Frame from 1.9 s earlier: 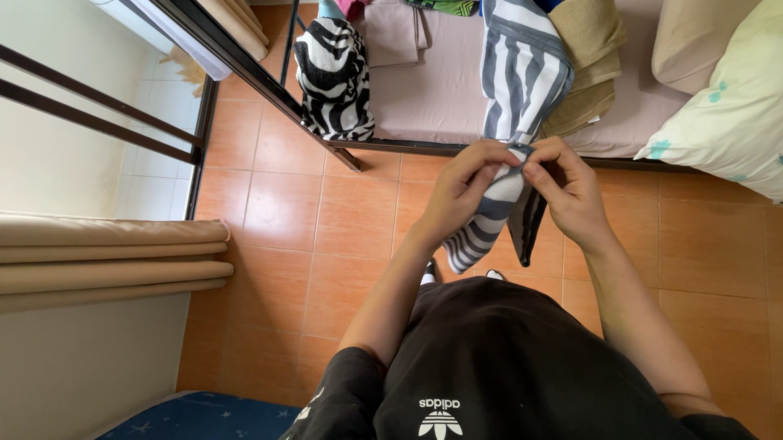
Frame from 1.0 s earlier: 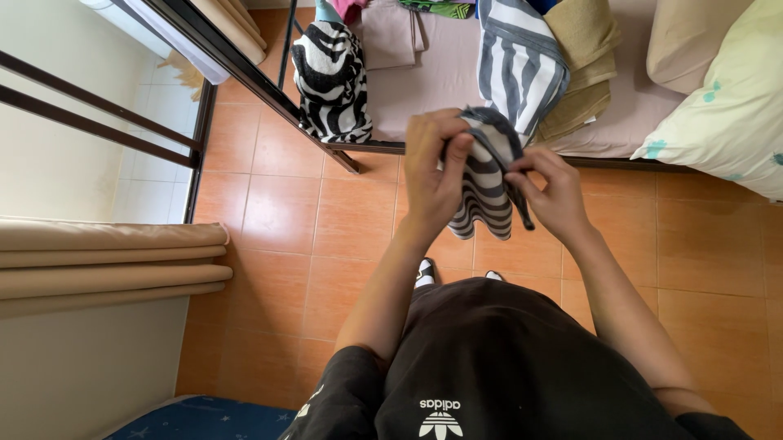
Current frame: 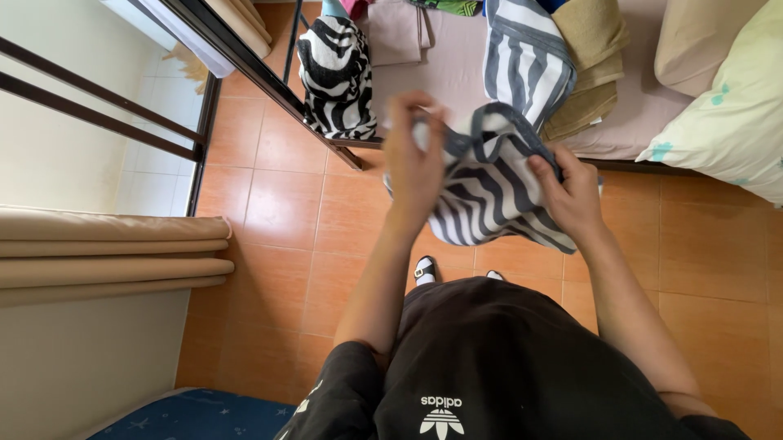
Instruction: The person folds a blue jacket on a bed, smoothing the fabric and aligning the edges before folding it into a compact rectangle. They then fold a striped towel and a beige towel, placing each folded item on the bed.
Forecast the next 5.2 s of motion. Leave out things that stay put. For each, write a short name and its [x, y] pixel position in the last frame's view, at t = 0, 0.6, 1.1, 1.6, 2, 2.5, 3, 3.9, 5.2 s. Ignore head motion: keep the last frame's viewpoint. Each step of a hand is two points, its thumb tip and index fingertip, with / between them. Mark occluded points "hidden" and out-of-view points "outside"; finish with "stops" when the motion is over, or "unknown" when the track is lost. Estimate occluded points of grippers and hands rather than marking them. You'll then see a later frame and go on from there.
grey and white striped towel: [492, 181] [506, 190] [483, 155] [502, 159] [482, 140] [463, 149] [530, 182] [498, 172] [482, 171]
left hand: [447, 121]/[431, 105] [463, 128]/[447, 133] [465, 130]/[429, 96] [497, 157]/[495, 136] [519, 172]/[520, 143] [527, 184]/[533, 157] [476, 181]/[452, 146] [443, 151]/[429, 130] [426, 157]/[431, 144]
right hand: [532, 159]/[535, 158] [532, 188]/[553, 164] [531, 155]/[528, 161] [537, 140]/[547, 134] [530, 152]/[528, 145] [531, 162]/[539, 131] [590, 145]/[600, 126] [562, 159]/[572, 128] [563, 166]/[553, 147]

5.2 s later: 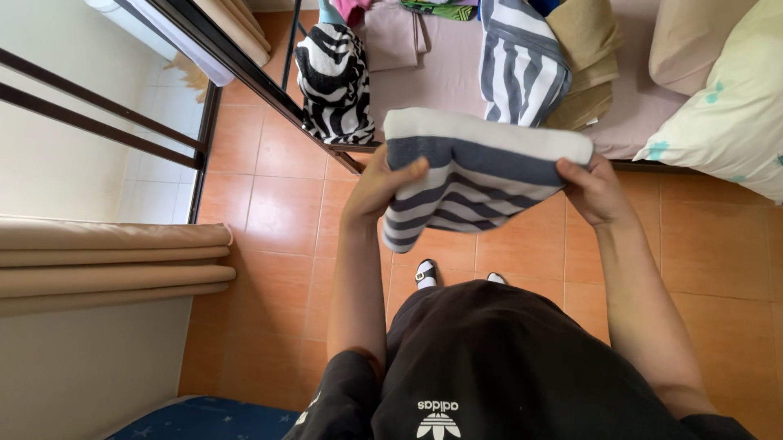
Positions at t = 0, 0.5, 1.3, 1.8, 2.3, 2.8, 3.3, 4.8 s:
grey and white striped towel: [480, 171] [486, 174] [506, 176] [483, 202] [505, 191] [481, 196] [502, 189] [506, 155]
left hand: [423, 158]/[428, 145] [415, 138]/[386, 115] [503, 203]/[483, 121] [488, 185]/[488, 141] [471, 186]/[473, 169] [425, 177]/[435, 157] [460, 197]/[479, 170] [506, 161]/[505, 152]
right hand: [560, 166]/[550, 147] [567, 140]/[570, 128] [499, 168]/[511, 155] [494, 197]/[514, 173] [509, 195]/[510, 175] [531, 198]/[531, 173] [515, 200]/[510, 175] [523, 165]/[519, 152]

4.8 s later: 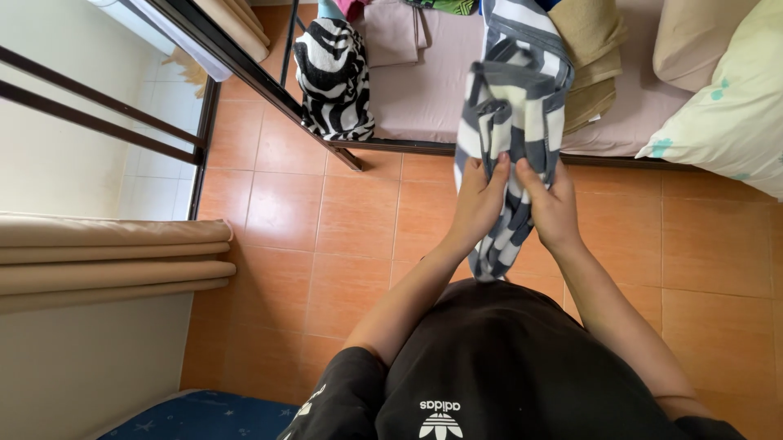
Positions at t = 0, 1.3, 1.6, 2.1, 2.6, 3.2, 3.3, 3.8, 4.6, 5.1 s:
grey and white striped towel: [508, 153] [520, 162] [523, 172] [508, 175] [457, 136] [435, 62] [434, 77] [429, 86] [421, 102] outside
left hand: [508, 159]/[507, 149] [484, 163]/[498, 149] [441, 167]/[462, 154] [434, 176]/[445, 150] [413, 126]/[399, 103] [396, 75]/[392, 56] [396, 92]/[394, 75] [397, 74]/[388, 76] [393, 82]/[385, 92] outside
right hand: [525, 163]/[521, 150] [569, 158]/[580, 116] [591, 173]/[594, 129] [568, 178]/[562, 143] [502, 148]/[505, 126] [470, 76]/[467, 69] [471, 94]/[469, 91] [459, 83]/[472, 81] [449, 95]/[466, 93] outside

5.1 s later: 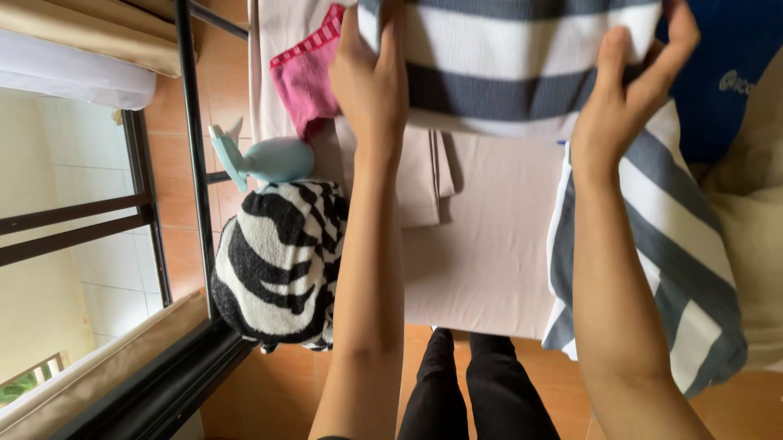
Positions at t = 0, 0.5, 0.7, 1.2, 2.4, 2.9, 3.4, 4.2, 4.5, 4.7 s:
grey and white striped towel: [508, 55] [510, 15] [467, 20] [481, 17] [481, 17] hidden hidden hidden hidden hidden
grey and white striped towel: [661, 251] [661, 251] [661, 251] [661, 251] [612, 316] outside outside outside outside outside
left hand: [394, 17]/[379, 19] outside outside [491, 10]/outside [570, 290]/[546, 239] outside outside outside outside outside
right hand: [615, 46]/[663, 17] outside outside [510, 5]/outside [585, 295]/[606, 283] outside outside outside outside outside

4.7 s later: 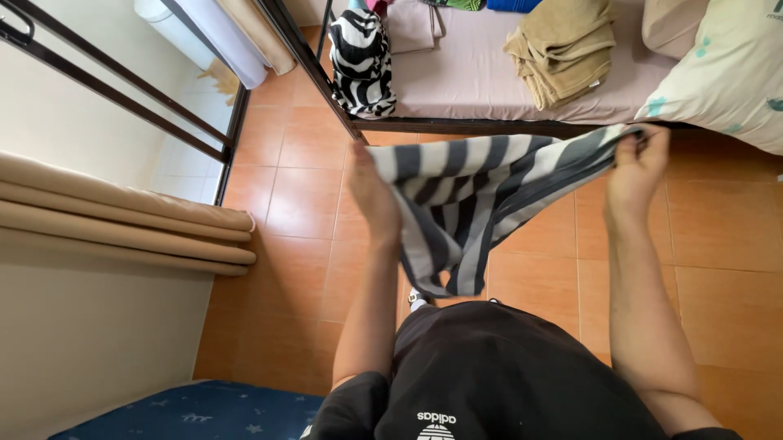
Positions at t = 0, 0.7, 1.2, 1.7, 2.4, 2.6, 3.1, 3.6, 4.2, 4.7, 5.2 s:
grey and white striped towel: [477, 196] [487, 189] [509, 211] [499, 204] [527, 184] [503, 202] [513, 194] [509, 178] [453, 159] [460, 163] [471, 181]
left hand: [363, 147]/[388, 167] [521, 181]/[497, 119] [537, 158]/[526, 154] [510, 165]/[509, 153] [482, 165]/[478, 163] [489, 158]/[490, 155] [512, 188]/[505, 163] [474, 149]/[485, 156] [415, 116]/[412, 109] [388, 122]/[382, 113] [363, 130]/[365, 117]
right hand: [611, 137]/[615, 129] [527, 156]/[512, 145] [536, 191]/[554, 169] [540, 155]/[537, 144] [594, 132]/[593, 132] [528, 176]/[523, 172] [560, 150]/[560, 148] [551, 171]/[552, 166] [523, 203]/[516, 194] [505, 200]/[512, 190] [557, 175]/[563, 171]

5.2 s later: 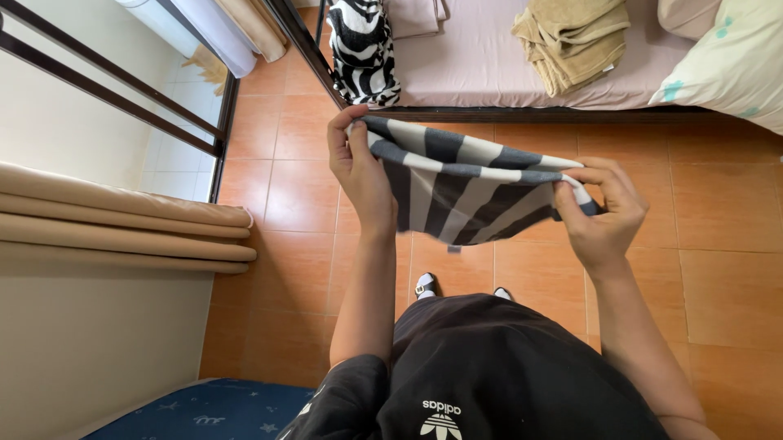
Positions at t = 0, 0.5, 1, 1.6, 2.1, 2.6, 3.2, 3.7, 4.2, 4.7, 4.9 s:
grey and white striped towel: [471, 183] [528, 216] [513, 211] [505, 190] [508, 178] [480, 177] [456, 84] [435, 5] [462, 86] [457, 59] [460, 54]
left hand: [360, 123]/[363, 110] [521, 200]/[513, 180] [525, 206]/[507, 177] [435, 154]/[437, 145] [457, 174]/[434, 158] [422, 155]/[415, 136] [393, 55]/[382, 44] outside [422, 132]/[423, 126] [420, 76]/[415, 64] [423, 33]/[415, 25]
right hand: [562, 180]/[568, 177] [532, 192]/[549, 182] [554, 198]/[578, 193] [591, 160]/[612, 148] [614, 152]/[618, 155] [559, 156]/[555, 149] [519, 62]/[523, 48] [570, 25]/[569, 33] [509, 138]/[505, 130] [506, 68]/[504, 57] [503, 36]/[509, 26]

